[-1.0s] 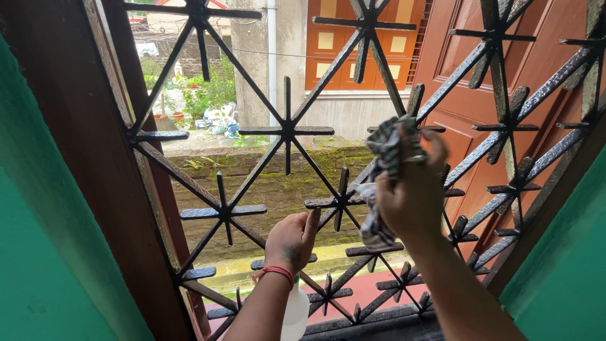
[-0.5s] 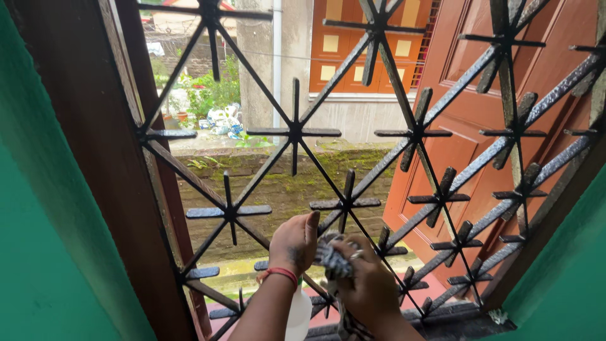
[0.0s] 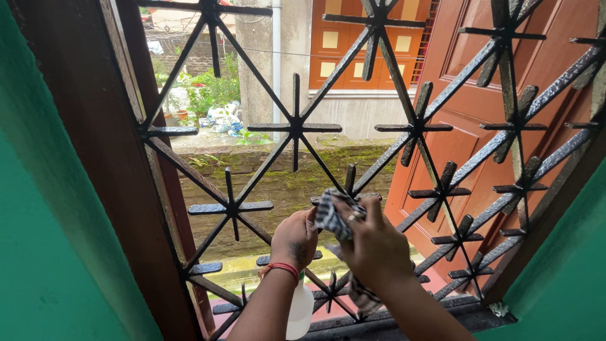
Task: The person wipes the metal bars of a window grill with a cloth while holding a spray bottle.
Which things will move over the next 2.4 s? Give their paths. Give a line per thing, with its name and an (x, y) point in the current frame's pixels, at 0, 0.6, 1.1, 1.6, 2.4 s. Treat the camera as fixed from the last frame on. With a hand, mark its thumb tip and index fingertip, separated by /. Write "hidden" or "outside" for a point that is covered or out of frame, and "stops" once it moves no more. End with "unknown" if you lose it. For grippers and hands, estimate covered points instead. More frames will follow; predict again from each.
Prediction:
black and white checked cloth: (339, 225) (344, 226) (364, 224) (380, 225) (429, 274)
right hand: (342, 241)/(346, 216) (350, 239)/(346, 204) (380, 229)/(379, 195) (395, 225)/(391, 192) (450, 280)/(443, 262)

